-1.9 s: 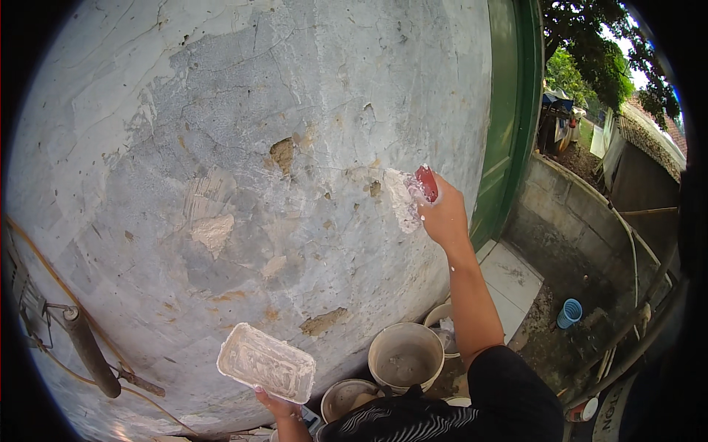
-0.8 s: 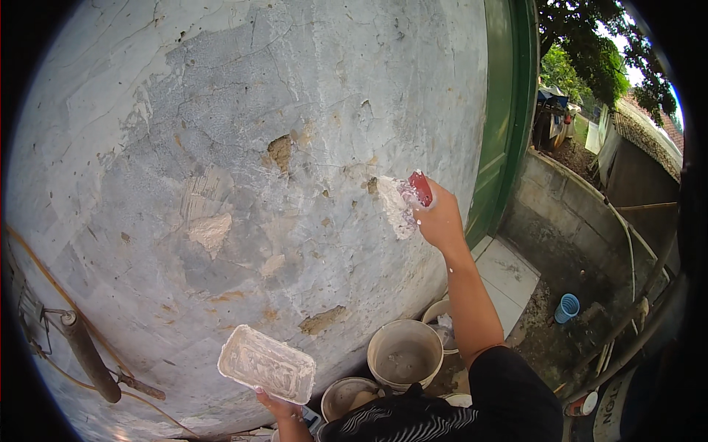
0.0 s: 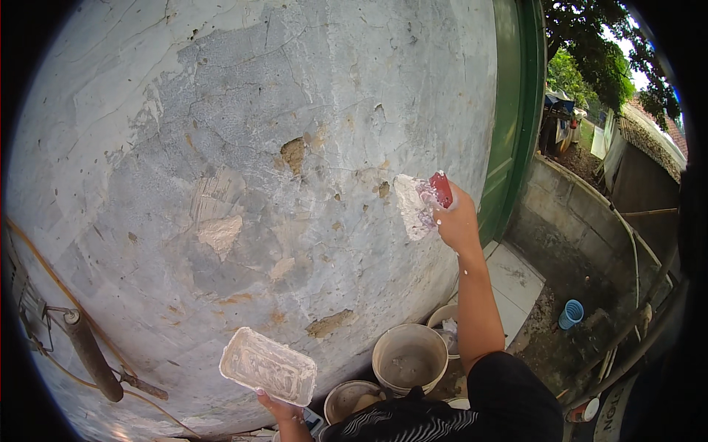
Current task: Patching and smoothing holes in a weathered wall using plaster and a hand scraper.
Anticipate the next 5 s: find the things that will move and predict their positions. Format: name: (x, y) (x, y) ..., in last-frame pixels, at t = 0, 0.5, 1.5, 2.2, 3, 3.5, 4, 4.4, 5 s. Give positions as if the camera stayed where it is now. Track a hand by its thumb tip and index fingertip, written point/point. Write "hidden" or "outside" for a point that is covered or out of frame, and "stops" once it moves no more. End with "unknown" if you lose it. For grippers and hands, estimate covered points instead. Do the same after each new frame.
red plaster-coated hand scraper: (423, 203) (413, 207) (418, 201) (411, 204) (418, 198) (409, 208) (412, 209) (409, 207) (412, 201)
rectangular plastic plaster tub: (268, 367) (267, 365) (269, 365) (271, 365) (274, 365) (275, 365) (276, 365) (278, 365) (281, 361)

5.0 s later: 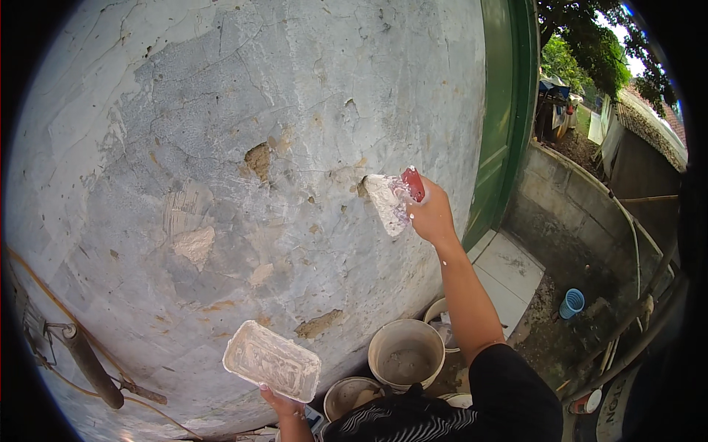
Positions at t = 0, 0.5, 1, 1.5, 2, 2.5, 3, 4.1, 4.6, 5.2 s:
red plaster-coated hand scraper: (395, 199) (396, 217) (388, 193) (365, 214) (377, 196) (365, 201) (337, 236) (379, 298) (307, 366) (260, 388)
rectangular plastic plaster tub: (271, 364) (273, 361) (268, 362) (283, 345) (286, 351) (288, 353) (278, 355) (270, 367) (262, 382) (217, 384)
right hand: (401, 200)/(401, 191) (405, 217)/(401, 207) (387, 220)/(391, 194) (362, 250)/(363, 233) (378, 223)/(378, 209) (375, 230)/(376, 218) (357, 252)/(356, 240) (391, 293)/(384, 289) (319, 372)/(314, 363) (276, 398)/(271, 392)

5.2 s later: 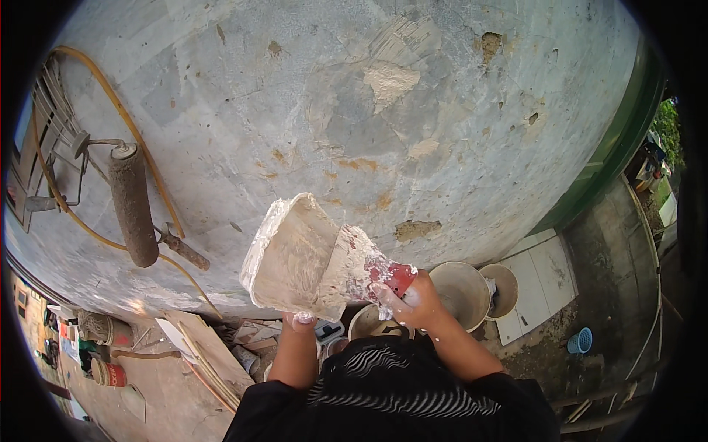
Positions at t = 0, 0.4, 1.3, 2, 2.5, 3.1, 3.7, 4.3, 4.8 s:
red plaster-coated hand scraper: (363, 274) (361, 280) (532, 189) (509, 137) (472, 145) (461, 216) (519, 134) (478, 161) (527, 155)
rectangular plastic plaster tub: (295, 259) (299, 246) (311, 240) (347, 243) (357, 243) (361, 222) (361, 236) (362, 237) (348, 241)
left hand: (286, 307)/(284, 253) (302, 313)/(293, 240) (277, 261)/(296, 225) (312, 258)/(335, 227) (322, 258)/(343, 226) (337, 254)/(347, 217) (337, 259)/(348, 227) (340, 256)/(351, 226) (325, 262)/(336, 232)
right hand: (377, 291)/(373, 282) (366, 295)/(360, 283) (528, 204)/(528, 193) (501, 154)/(507, 145) (473, 173)/(483, 153) (472, 232)/(469, 206) (517, 152)/(520, 141) (485, 183)/(485, 172) (520, 169)/(521, 163)

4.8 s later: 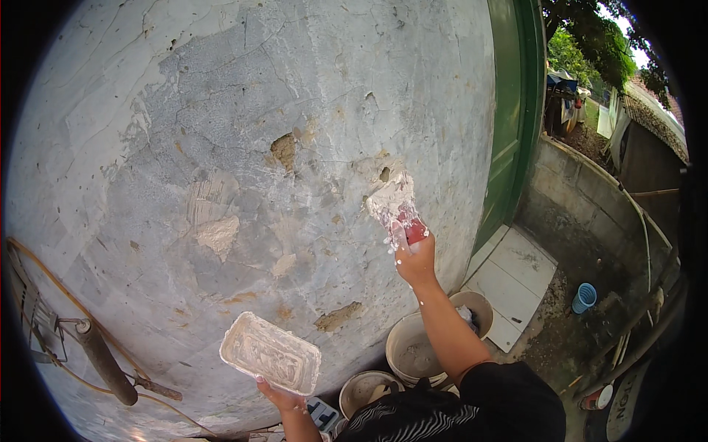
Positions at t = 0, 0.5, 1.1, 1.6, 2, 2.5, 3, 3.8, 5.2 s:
red plaster-coated hand scraper: (397, 210) (382, 223) (351, 237) (384, 222) (336, 252) (382, 223) (405, 195) (422, 224) (361, 188)
rectangular plastic plaster tub: (270, 354) (267, 354) (278, 344) hidden hidden hidden (275, 356) (285, 353) (295, 341)
right hand: (394, 228)/(394, 221) (377, 243)/(379, 234) (366, 261)/(370, 245) (388, 235)/(388, 219) (351, 267)/(346, 254) (384, 243)/(386, 238) (403, 216)/(406, 202) (427, 242)/(422, 234) (358, 229)/(365, 198)

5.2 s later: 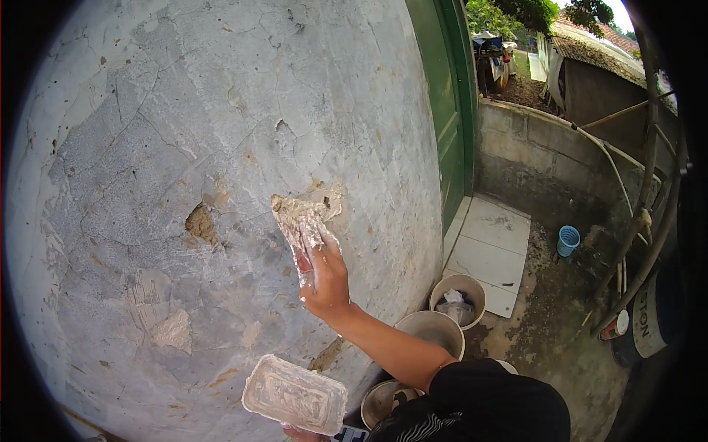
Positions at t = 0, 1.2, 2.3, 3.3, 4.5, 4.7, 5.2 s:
red plaster-coated hand scraper: (302, 228) (318, 255) (377, 233) (346, 209) (333, 281) (338, 238) (351, 204)
rectangular plastic plaster tub: (294, 394) (295, 400) hidden (298, 405) (305, 399) (307, 398) (299, 410)
left hand: (284, 409)/(289, 389) (280, 428)/(285, 399) unknown
right hand: (313, 271)/(310, 237) (331, 278)/(325, 266) (385, 255)/(379, 245) (359, 228)/(354, 213) (351, 294)/(341, 283) (344, 254)/(341, 244) (359, 203)/(360, 197)

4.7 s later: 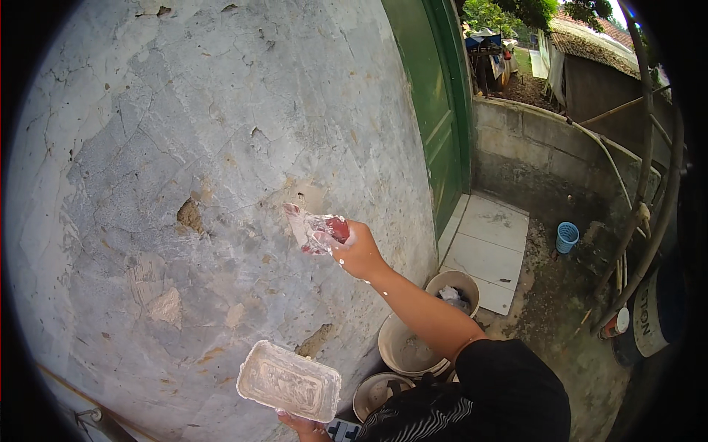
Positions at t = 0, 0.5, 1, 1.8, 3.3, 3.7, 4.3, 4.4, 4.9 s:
red plaster-coated hand scraper: (314, 229) (330, 199) (328, 194) (322, 251) (303, 221) (319, 207) (317, 206) (279, 246) (357, 179)
rectangular plastic plaster tub: (289, 381) (282, 393) (279, 398) (284, 388) (288, 397) (286, 404) (283, 411) stops
left hand: (271, 406)/(275, 378) (270, 419)/(270, 392) (264, 425)/(271, 397) (270, 414)/(276, 387) (276, 425)/(279, 396) (275, 432)/(277, 403) (273, 438)/(273, 408) stops
right hand: (319, 243)/(318, 235) (337, 198)/(339, 192) (340, 192)/(340, 182) (335, 269)/(321, 255) (313, 220)/(310, 212) (324, 212)/(323, 204) (325, 211)/(324, 202) (291, 250)/(288, 242) (364, 182)/(364, 178)

